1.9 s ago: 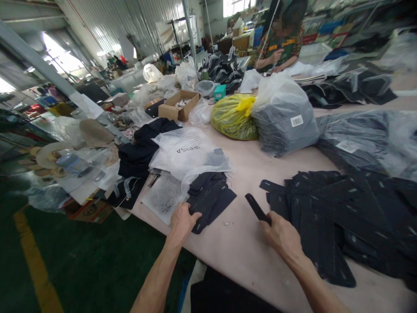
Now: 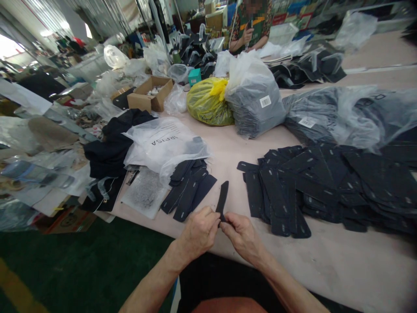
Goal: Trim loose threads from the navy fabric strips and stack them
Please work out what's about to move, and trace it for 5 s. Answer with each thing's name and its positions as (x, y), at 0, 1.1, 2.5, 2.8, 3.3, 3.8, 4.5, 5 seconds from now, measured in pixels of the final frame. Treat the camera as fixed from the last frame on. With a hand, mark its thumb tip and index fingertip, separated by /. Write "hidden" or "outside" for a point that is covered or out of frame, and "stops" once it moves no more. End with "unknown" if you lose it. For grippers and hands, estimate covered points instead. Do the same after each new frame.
navy fabric strip: (222, 201) (218, 223) (241, 256) (244, 258) (275, 237) (290, 210) stops
left hand: (216, 221)/(222, 224) (189, 194)/(190, 201) (219, 224)/(225, 225) (220, 225)/(223, 230) (167, 215)/(168, 211) (144, 237)/(146, 241) (111, 273)/(127, 256) (145, 244)/(141, 243)
right hand: (222, 223)/(229, 233) (239, 243)/(242, 253) (227, 231)/(228, 234) (227, 231)/(232, 238) (266, 210)/(263, 203) (218, 212)/(217, 202) (134, 298)/(129, 272) (158, 260)/(155, 256)

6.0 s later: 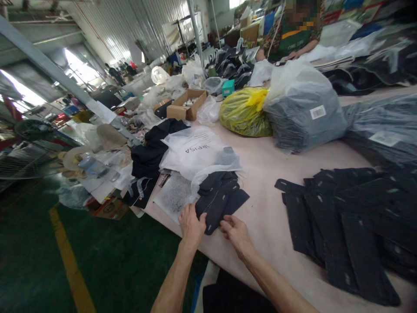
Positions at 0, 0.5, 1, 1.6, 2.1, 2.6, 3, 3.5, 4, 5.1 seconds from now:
navy fabric strip: (218, 209) (220, 209) (222, 214) (254, 226) (275, 236) (357, 230) stops
navy fabric strip: hidden (209, 203) (211, 205) (219, 210) (242, 214) (314, 231) (315, 237) stops
navy fabric strip: hidden hidden hidden hidden hidden hidden (217, 206) (228, 221) (244, 230) (249, 233)
left hand: (204, 213)/(198, 204) (211, 216)/(202, 209) (216, 221)/(204, 216) (211, 217)/(209, 219) (238, 223)/(235, 220) (294, 233)/(291, 237) (218, 221)/(208, 212) (227, 223)/(223, 228) (246, 232)/(237, 231) (241, 244)/(245, 248)
right hand: (222, 221)/(222, 218) (220, 219)/(222, 219) (228, 222)/(230, 220) (263, 230)/(265, 230) (287, 241)/(283, 235) (396, 243)/(408, 233) (264, 236)/(261, 226) (251, 248)/(247, 246) (259, 256)/(258, 257) (258, 260)/(257, 264)

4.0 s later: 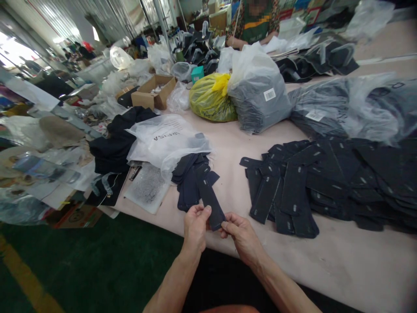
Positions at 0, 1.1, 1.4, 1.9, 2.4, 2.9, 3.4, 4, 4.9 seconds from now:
navy fabric strip: (211, 204) (216, 207) (225, 198) (256, 186) (300, 177) stops
navy fabric strip: hidden hidden hidden hidden hidden (188, 192) (189, 189) (200, 188) (214, 178)
left hand: (211, 205)/(205, 207) (207, 217)/(211, 220) (162, 217)/(165, 209) (165, 212)/(167, 220) (159, 222)/(158, 233) (183, 202)/(178, 203) (188, 203)/(186, 205) (201, 208)/(198, 203) (202, 210)/(201, 204)
right hand: (222, 222)/(221, 224) (221, 226)/(221, 230) (238, 218)/(238, 220) (265, 208)/(266, 208) (220, 208)/(220, 205) (198, 205)/(196, 200) (200, 208)/(195, 202) (208, 209)/(205, 214) (220, 186)/(217, 185)

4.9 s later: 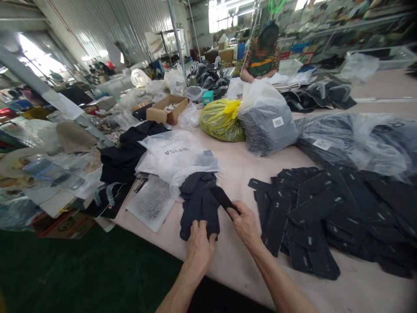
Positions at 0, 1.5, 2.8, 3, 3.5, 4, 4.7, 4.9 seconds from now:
navy fabric strip: (223, 198) (338, 224) stops
navy fabric strip: hidden (211, 212) (203, 214) (204, 214) (219, 217) (234, 232) (295, 217) (306, 217)
navy fabric strip: hidden hidden (225, 215) (232, 216) (235, 213) stops
navy fabric strip: hidden hidden (218, 220) (226, 221) (236, 218) stops
left hand: (210, 233)/(208, 227) (214, 236)/(206, 226) (203, 231)/(203, 231) (202, 230)/(201, 230) (219, 234)/(215, 234) (215, 229)/(216, 221) (214, 223)/(212, 212) (225, 232)/(225, 225)
right hand: (230, 209)/(226, 207) (226, 230)/(223, 227) (234, 229)/(232, 236) (240, 229)/(237, 233) (239, 227)/(235, 227) (237, 237)/(235, 237) (302, 229)/(303, 222) (282, 228)/(284, 219)

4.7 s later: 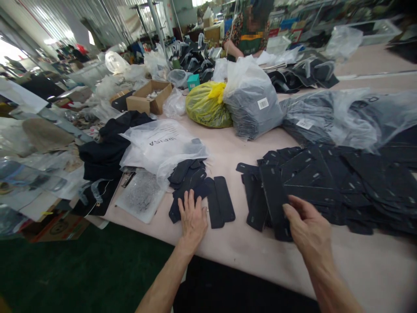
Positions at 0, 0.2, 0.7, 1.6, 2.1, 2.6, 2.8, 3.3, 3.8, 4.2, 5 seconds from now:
navy fabric strip: (224, 199) (224, 199) (223, 199) (220, 204) (219, 204) (224, 206) (225, 207) (208, 219) (214, 225) stops
left hand: (204, 208)/(201, 199) (214, 216)/(214, 209) (217, 218)/(218, 209) (220, 207)/(217, 212) (221, 222)/(227, 220) (221, 226)/(228, 226) (219, 227)/(226, 227) (211, 211)/(209, 210) (219, 218)/(216, 222) (208, 222)/(208, 219) (215, 238)/(217, 238)
right hand: (282, 204)/(284, 198) (264, 206)/(267, 197) (231, 215)/(231, 215) (232, 224)/(231, 227) (229, 223)/(230, 231) (227, 227)/(230, 237) (226, 229)/(230, 239) (226, 232)/(225, 238) (228, 234)/(225, 237) (225, 234)/(223, 238) (221, 241)/(220, 244)

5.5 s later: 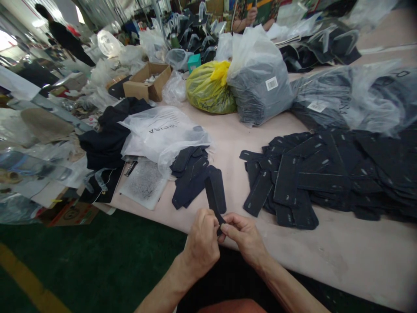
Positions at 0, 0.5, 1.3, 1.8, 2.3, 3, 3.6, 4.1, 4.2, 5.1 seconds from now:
navy fabric strip: (214, 207) (208, 215) (216, 223) (239, 253) (235, 251) (241, 260) (252, 253) (295, 193) (296, 199) (296, 199)
left hand: (213, 226)/(219, 231) (211, 240)/(219, 242) (182, 196)/(189, 204) (213, 208)/(211, 213) (208, 216)/(212, 214) (218, 223)/(224, 224) (189, 207)/(191, 207) (170, 219)/(172, 224) (180, 216)/(182, 217) (222, 198)/(217, 206)
right hand: (222, 226)/(220, 228) (217, 231)/(219, 233) (239, 236)/(236, 238) (226, 227)/(225, 228) (224, 227)/(223, 226) (225, 230)/(222, 230) (237, 225)/(235, 224) (263, 186)/(269, 179) (230, 198)/(238, 191) (226, 206)/(230, 201)

